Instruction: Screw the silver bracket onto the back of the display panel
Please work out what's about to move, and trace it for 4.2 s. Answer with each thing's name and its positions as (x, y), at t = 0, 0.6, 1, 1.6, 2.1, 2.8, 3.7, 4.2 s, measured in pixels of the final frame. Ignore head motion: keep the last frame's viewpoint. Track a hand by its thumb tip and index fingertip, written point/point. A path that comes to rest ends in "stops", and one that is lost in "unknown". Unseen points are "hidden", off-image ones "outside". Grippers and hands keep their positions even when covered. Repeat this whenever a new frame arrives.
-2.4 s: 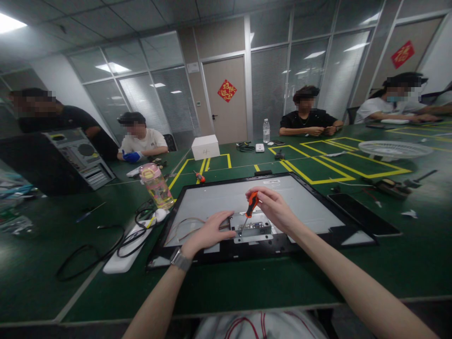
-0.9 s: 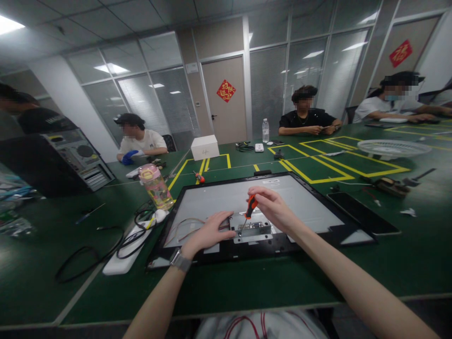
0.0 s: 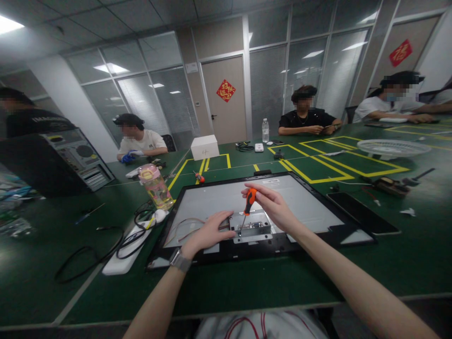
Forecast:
right hand: (256, 193)/(246, 185) (252, 197)/(246, 190) (255, 195)/(247, 187) (253, 195)/(246, 187) (256, 193)/(246, 184) (253, 196)/(246, 190) (253, 196)/(246, 192) (252, 199)/(249, 196)

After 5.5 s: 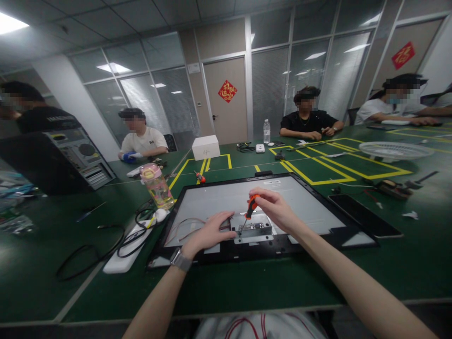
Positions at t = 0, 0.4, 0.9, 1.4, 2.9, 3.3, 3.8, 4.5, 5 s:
right hand: (255, 198)/(250, 195) (256, 197)/(250, 193) (256, 197)/(250, 192) (256, 198)/(251, 195) (256, 196)/(249, 189) (256, 194)/(248, 186) (258, 195)/(248, 189) (257, 201)/(249, 197) (257, 200)/(250, 194)

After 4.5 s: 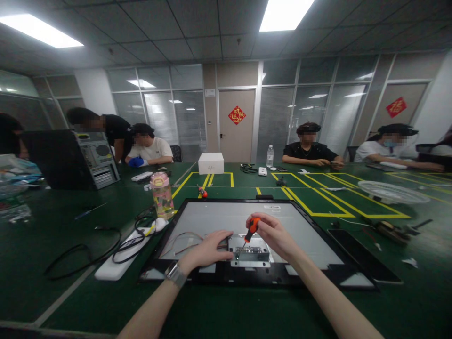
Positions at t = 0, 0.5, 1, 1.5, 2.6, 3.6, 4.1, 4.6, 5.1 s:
orange and black screwdriver: (249, 235) (249, 235) (249, 232) (248, 233) (249, 233) (248, 231) (253, 228) (262, 227) (262, 230)
right hand: (258, 223)/(252, 218) (258, 222)/(252, 215) (254, 220)/(250, 211) (257, 219)/(250, 213) (254, 222)/(250, 213) (255, 220)/(250, 207) (257, 217)/(259, 202) (261, 215)/(261, 206) (264, 212)/(260, 211)

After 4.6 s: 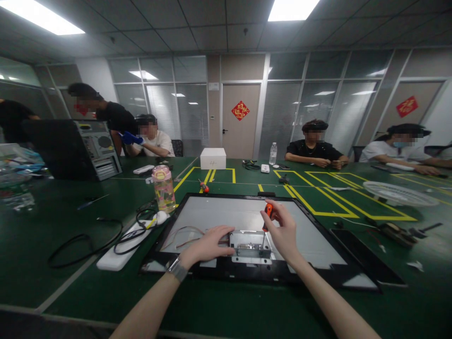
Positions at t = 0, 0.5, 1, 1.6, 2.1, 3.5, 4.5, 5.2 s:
left hand: (234, 253)/(235, 229) (234, 252)/(234, 229) (234, 252)/(234, 229) (234, 252)/(235, 229) (233, 252)/(234, 229) (234, 253)/(235, 230) (224, 236)/(226, 239) (223, 236)/(225, 238)
right hand: (264, 212)/(264, 203) (268, 209)/(264, 208) (273, 203)/(268, 212) (278, 202)/(270, 216) (275, 204)/(265, 207) (269, 207)/(264, 213) (265, 211)/(260, 208) (262, 213)/(259, 208)

